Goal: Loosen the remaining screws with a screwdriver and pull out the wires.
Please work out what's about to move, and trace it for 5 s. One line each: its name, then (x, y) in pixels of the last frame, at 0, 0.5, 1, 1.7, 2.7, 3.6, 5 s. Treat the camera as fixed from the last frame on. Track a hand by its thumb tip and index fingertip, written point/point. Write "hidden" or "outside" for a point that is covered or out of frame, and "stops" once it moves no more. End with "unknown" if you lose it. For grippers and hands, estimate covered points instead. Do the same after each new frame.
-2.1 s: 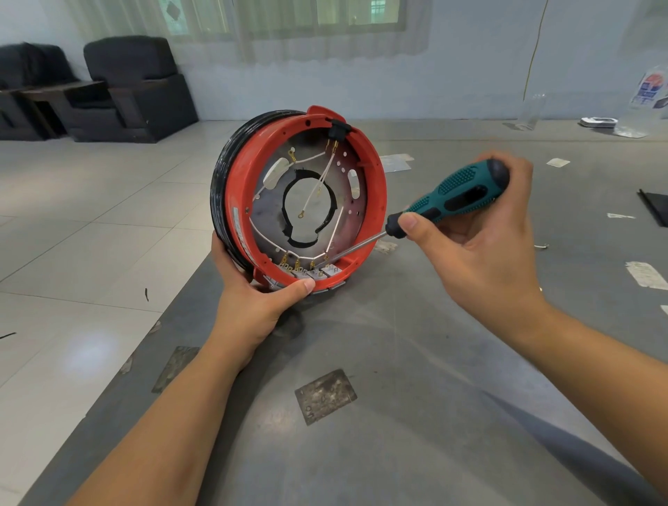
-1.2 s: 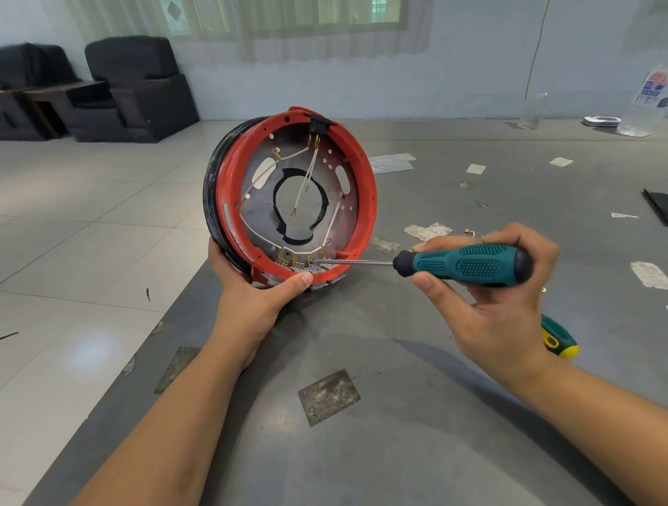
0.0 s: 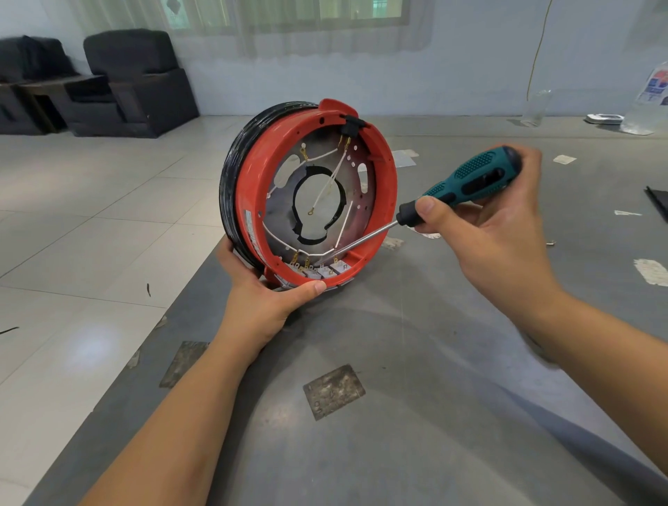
red and black round appliance base: (309, 196) (309, 197) (308, 194) (298, 194) (279, 201) (292, 196) (296, 199)
teal-handled screwdriver: (447, 192) (442, 187) (449, 202) (453, 249) (455, 242) (464, 228) (443, 262)
long white wire with four brass terminals: (308, 255) (309, 255) (308, 253) (302, 248) (296, 249) (309, 257) (312, 258)
left hand: (327, 288)/(252, 226) (327, 286)/(253, 227) (328, 285)/(251, 225) (324, 278)/(247, 228) (266, 243)/(220, 232) (302, 275)/(247, 249) (305, 275)/(249, 250)
right hand: (423, 199)/(480, 161) (414, 193)/(471, 149) (417, 207)/(485, 164) (435, 260)/(496, 227) (436, 253)/(495, 219) (445, 235)/(508, 200) (444, 260)/(473, 237)

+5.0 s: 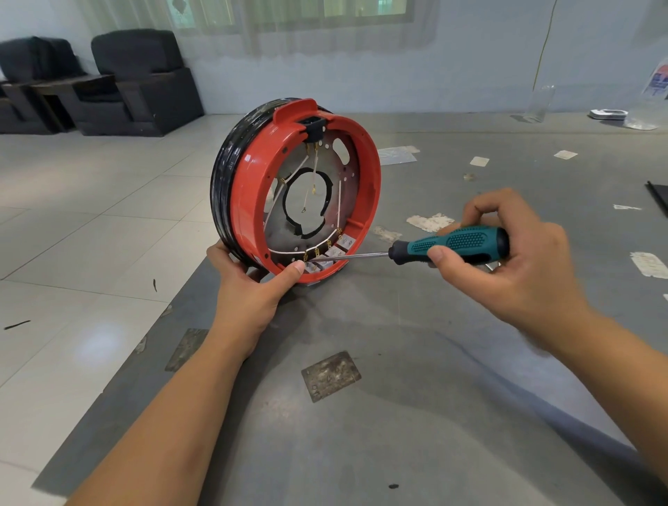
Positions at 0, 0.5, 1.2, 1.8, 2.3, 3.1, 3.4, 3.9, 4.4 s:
red and black round appliance base: (295, 192) (288, 189) (275, 189) (270, 188) (262, 189) (267, 190) (279, 190) (306, 194) (313, 256)
teal-handled screwdriver: (433, 249) (442, 267) (423, 293) (432, 271) (420, 292) (453, 291) (449, 317) stops
long white wire with four brass terminals: (311, 249) (309, 246) (301, 240) (301, 247) (298, 242) (305, 245) (315, 246) (349, 240) hidden
left hand: (304, 265)/(250, 241) (297, 261)/(247, 242) (288, 255)/(241, 246) (285, 251)/(240, 245) (273, 247)/(228, 238) (279, 248)/(235, 243) (286, 249)/(241, 239) (302, 248)/(275, 243) (192, 220)/(220, 226)
right hand: (434, 247)/(463, 225) (437, 276)/(427, 253) (429, 294)/(423, 272) (446, 271)/(441, 261) (435, 296)/(425, 280) (446, 287)/(468, 286) (420, 271)/(442, 261) (364, 232)/(359, 239) (386, 232)/(378, 235)

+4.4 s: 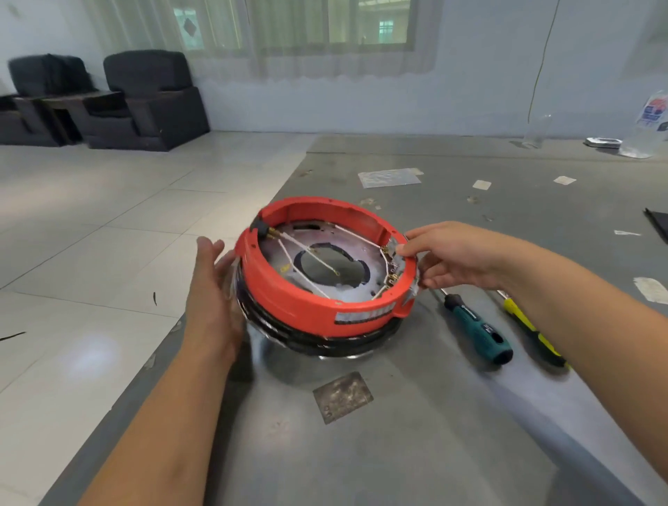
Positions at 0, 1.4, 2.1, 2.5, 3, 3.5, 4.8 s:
red and black round appliance base: (326, 275) (345, 341) (345, 341) (345, 341) (345, 341) (358, 325) (343, 256)
long white wire with four brass terminals: hidden (350, 260) (345, 225) (342, 240) (344, 250) (330, 250) (317, 192)
left hand: (209, 238)/(234, 243) (348, 267)/(346, 267) (304, 220)/(316, 227) (313, 235)/(318, 237) (315, 257)/(332, 247) (292, 262)/(300, 246) (301, 249)/(250, 242)
right hand: (397, 253)/(388, 256) (359, 258)/(362, 260) (373, 263)/(385, 278) (364, 263)/(375, 279) (355, 261)/(367, 278) (377, 297)/(387, 264) (409, 241)/(401, 197)

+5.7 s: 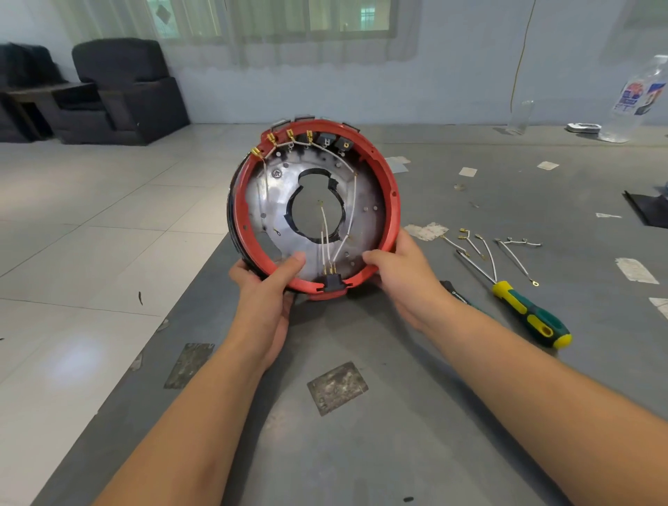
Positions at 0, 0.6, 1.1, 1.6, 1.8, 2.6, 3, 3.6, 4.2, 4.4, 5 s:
red and black round appliance base: (315, 209) (306, 208) (301, 208) (286, 204) (288, 204) (296, 203) (302, 201) stops
teal-handled screwdriver: (453, 292) (452, 297) (450, 307) (432, 276) (432, 268) (494, 209) (473, 215) (462, 208) (467, 209) (467, 207) (472, 217)
long white wire with four brass terminals: (288, 143) (274, 145) (274, 145) (258, 145) (261, 145) (273, 140) (282, 139) (287, 138) stops
left hand: (302, 261)/(271, 257) (292, 258)/(262, 256) (290, 254)/(257, 255) (275, 251)/(243, 254) (283, 246)/(247, 252) (298, 264)/(254, 247) (301, 266)/(254, 246) (300, 266)/(254, 245) (299, 267)/(255, 246) (298, 267)/(254, 246) (304, 266)/(254, 243)
right hand: (363, 262)/(364, 234) (423, 311)/(445, 286) (435, 288)/(426, 267) (411, 309)/(412, 272) (414, 281)/(413, 259) (496, 196)/(488, 204) (477, 202)/(494, 200) (468, 190)/(483, 193) (473, 188)/(485, 189) (473, 187)/(484, 187) (470, 217)/(507, 201)

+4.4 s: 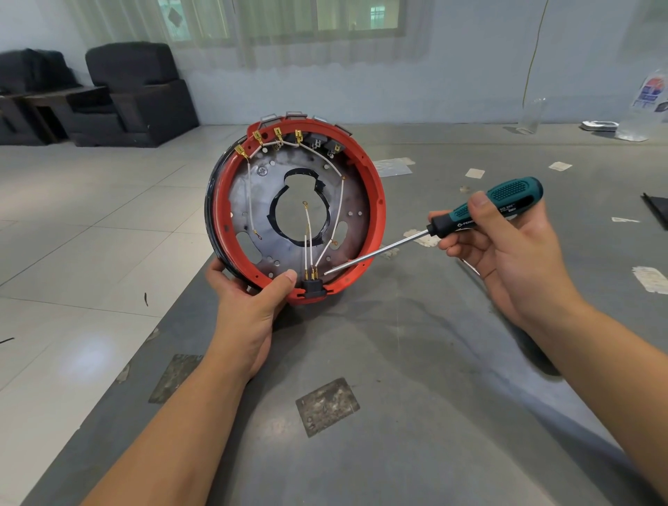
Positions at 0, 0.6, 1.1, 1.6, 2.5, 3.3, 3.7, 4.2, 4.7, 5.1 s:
red and black round appliance base: (296, 208) (296, 207) (298, 207) (293, 208) (288, 209) (304, 209) (305, 210) (303, 210) (302, 214) (309, 214)
teal-handled screwdriver: (468, 215) (471, 226) (466, 219) (479, 271) (469, 309) (470, 273) (464, 273) (463, 278) (443, 305) (439, 309)
long white wire with four brass terminals: (278, 142) (278, 142) (284, 142) (273, 141) (296, 134) (289, 138) (290, 138) (290, 138) (299, 141) (310, 143)
left hand: (291, 276)/(245, 253) (295, 276)/(245, 251) (294, 277)/(246, 252) (291, 274)/(244, 255) (288, 275)/(246, 259) (284, 274)/(266, 251) (283, 274)/(266, 252) (276, 270)/(267, 256) (251, 253)/(255, 246) (260, 256)/(261, 238)
right hand: (474, 193)/(487, 193) (469, 227)/(511, 209) (458, 217)/(449, 199) (479, 270)/(470, 256) (472, 313)/(463, 292) (477, 277)/(464, 263) (471, 277)/(455, 266) (466, 282)/(450, 266) (438, 311)/(420, 297) (436, 313)/(416, 301)

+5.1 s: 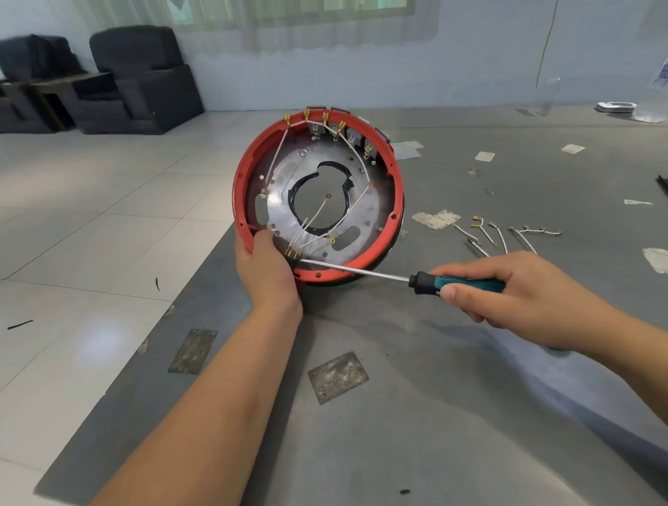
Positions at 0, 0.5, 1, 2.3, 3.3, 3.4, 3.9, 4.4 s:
teal-handled screwdriver: (447, 285) (438, 310) (430, 326) (436, 320) (419, 334) (420, 333) (436, 314) (434, 318)
long white wire with four brass terminals: (320, 123) (320, 122) (310, 121) (319, 118) (304, 119) (304, 117) (310, 117) (318, 115)
left hand: (271, 236)/(271, 219) (266, 245)/(266, 225) (262, 244)/(253, 216) (262, 244)/(255, 215) (263, 244)/(243, 214) (263, 243)/(242, 215) (262, 244)/(248, 215) (262, 246)/(255, 222)
right hand: (444, 289)/(425, 277) (442, 316)/(414, 301) (430, 333)/(406, 308) (441, 327)/(415, 296) (422, 347)/(395, 328) (420, 344)/(394, 325) (435, 318)/(413, 298) (437, 328)/(411, 301)

